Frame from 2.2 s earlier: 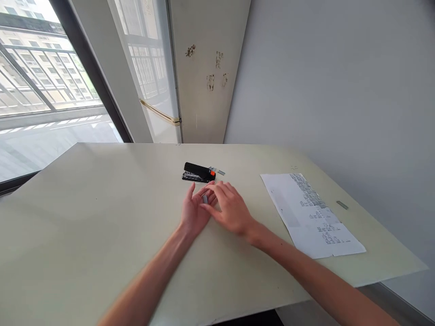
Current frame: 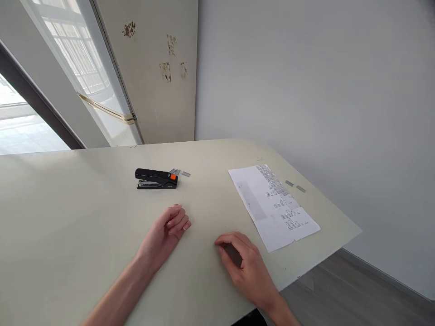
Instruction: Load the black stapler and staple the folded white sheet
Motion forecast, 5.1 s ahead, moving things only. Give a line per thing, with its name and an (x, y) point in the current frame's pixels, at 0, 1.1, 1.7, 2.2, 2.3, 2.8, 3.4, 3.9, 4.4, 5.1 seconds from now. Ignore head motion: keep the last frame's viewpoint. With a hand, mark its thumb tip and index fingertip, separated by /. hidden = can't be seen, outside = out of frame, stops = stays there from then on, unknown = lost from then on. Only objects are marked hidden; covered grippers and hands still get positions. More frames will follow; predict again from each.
folded white printed sheet: (271, 205) (271, 205) (248, 226) (183, 272) (172, 279) (141, 289) (145, 272) stops
left hand: (184, 205)/(169, 222) (186, 215)/(164, 226) (197, 221)/(185, 230) (200, 262)/(205, 229) (196, 274)/(199, 236) (151, 257)/(152, 230) (155, 221)/(154, 203) (152, 216)/(151, 206) (149, 215)/(151, 207) (160, 183)/(159, 168)
right hand: (223, 248)/(215, 248) (224, 249)/(216, 247) (248, 263)/(240, 238) (249, 234)/(241, 222) (243, 227)/(237, 220) (204, 216)/(197, 212) (199, 192)/(197, 196) (201, 194)/(197, 197) stops

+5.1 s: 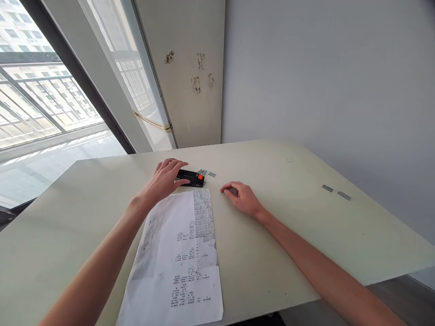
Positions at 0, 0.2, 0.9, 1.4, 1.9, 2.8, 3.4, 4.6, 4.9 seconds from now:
black stapler: (188, 178) (189, 177) (256, 202) (253, 200) (251, 201) stops
strip of staples: (212, 175) (212, 175) (212, 175) (212, 175) (212, 175) (212, 175) (216, 175) (222, 205) (223, 205)
left hand: (190, 178)/(189, 166) (193, 178)/(191, 174) (258, 206)/(252, 200) (241, 208)/(238, 194) (238, 208)/(235, 205) (210, 182)/(208, 180) (218, 177)/(218, 178) (223, 205)/(224, 202) (224, 206)/(225, 204)
right hand: (226, 191)/(221, 193) (228, 189)/(223, 191) (256, 170)/(250, 174) (250, 172)/(246, 178) (251, 173)/(247, 180) (248, 181)/(243, 187) (249, 181)/(242, 185) (245, 185)/(241, 188) (245, 185)/(241, 188)

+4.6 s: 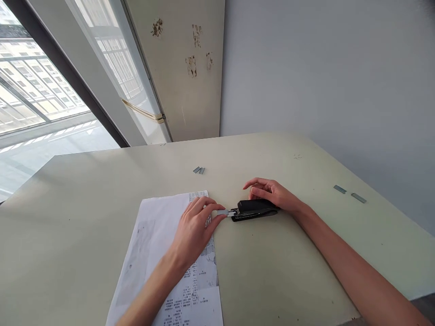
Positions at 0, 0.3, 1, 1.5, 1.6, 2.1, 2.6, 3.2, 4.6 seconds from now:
black stapler: (256, 209) (256, 209) (256, 210) (254, 218) (253, 220) (250, 225) (247, 231) (248, 233) (257, 243)
folded white printed sheet: (171, 255) (171, 255) (171, 255) (171, 255) (171, 255) (171, 255) (171, 255) (175, 281) (200, 274)
strip of staples: (222, 212) (223, 212) (226, 214) (238, 235) (239, 235) hidden hidden hidden hidden
left hand: (224, 213)/(225, 210) (225, 214)/(225, 212) (228, 218)/(227, 212) (243, 244)/(235, 230) (245, 245)/(235, 230) (244, 242)/(235, 230) (200, 287)/(206, 257) outside/(214, 319) (229, 324)/(232, 269)
right hand: (250, 189)/(244, 191) (250, 189)/(244, 191) (250, 189)/(245, 191) (257, 178)/(245, 189) (257, 178)/(244, 190) (252, 183)/(240, 196) (239, 207)/(237, 210) (240, 209)/(237, 212) (252, 218)/(255, 228)

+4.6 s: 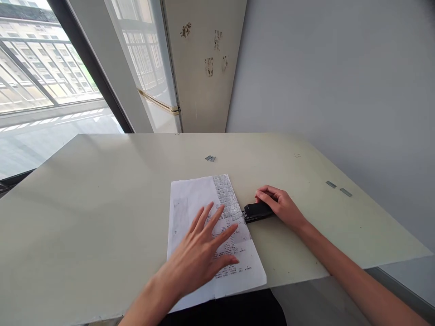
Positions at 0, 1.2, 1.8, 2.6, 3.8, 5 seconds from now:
black stapler: (259, 211) (251, 213) (249, 215) (260, 205) (275, 184) (257, 170)
folded white printed sheet: (209, 235) (223, 236) (224, 236) (222, 235) (232, 237) (311, 203)
left hand: (235, 261)/(239, 226) (252, 259)/(256, 226) (252, 257)/(256, 226) (242, 256)/(246, 225) (209, 261)/(214, 223) (290, 233)/(294, 217)
right hand: (256, 192)/(258, 201) (234, 189)/(230, 187) (233, 193)/(229, 190) (229, 197)/(224, 186) (272, 186)/(272, 182) (254, 172)/(258, 167)

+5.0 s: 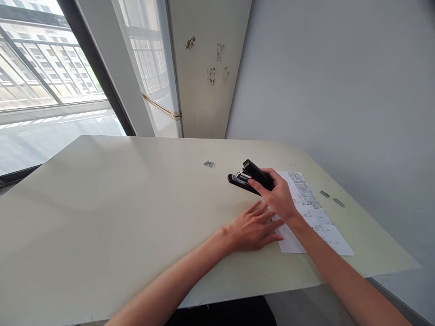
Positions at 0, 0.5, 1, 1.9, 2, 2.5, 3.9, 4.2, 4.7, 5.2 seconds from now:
black stapler: (252, 178) (224, 189) (224, 189) (218, 189) (209, 195) (218, 187) (201, 165) stops
strip of staples: hidden hidden hidden hidden hidden hidden (197, 197) (242, 187) (337, 198) (334, 204)
left hand: (282, 242)/(287, 226) (186, 174)/(191, 188) (188, 174)/(192, 188) (181, 176)/(194, 179) (183, 180)/(197, 180) (186, 183)/(189, 176) (187, 178)/(203, 181) (192, 178)/(207, 182) (194, 178)/(206, 182) (198, 179)/(206, 183)
right hand: (250, 180)/(253, 175) (222, 194)/(224, 187) (238, 178)/(231, 179) (228, 194)/(219, 191) (221, 201)/(206, 202) (224, 193)/(221, 185) (193, 200)/(197, 200) (240, 190)/(239, 190) (333, 199)/(335, 200) (342, 220)/(332, 220)

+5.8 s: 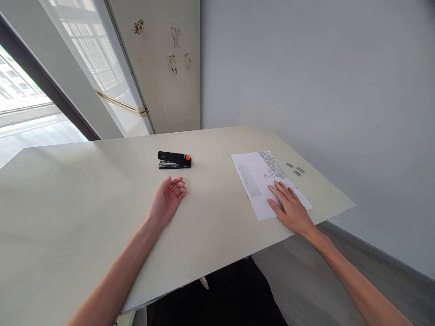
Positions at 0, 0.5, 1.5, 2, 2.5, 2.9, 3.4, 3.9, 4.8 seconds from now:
black stapler: (175, 160) (175, 160) (171, 163) (190, 158) (223, 173) (225, 176) stops
folded white printed sheet: (268, 184) (220, 225) (166, 227) stops
strip of staples: (182, 160) (182, 160) (182, 160) (182, 160) (182, 160) (182, 160) (182, 165) (183, 171) (187, 181)
left hand: (173, 176)/(180, 179) (202, 201)/(205, 196) (174, 206)/(186, 197) (176, 206)/(186, 197) (174, 200)/(180, 195) (182, 163)/(182, 159) (182, 158)/(181, 161) (183, 171)/(184, 171) (187, 180)/(188, 179)
right hand: (270, 201)/(268, 185) (241, 231)/(235, 211) (179, 166)/(177, 155) (192, 161)/(196, 155) (228, 175)/(228, 170) (228, 177)/(225, 172) (228, 176)/(225, 171) (229, 176)/(226, 172) (235, 167)/(229, 174)

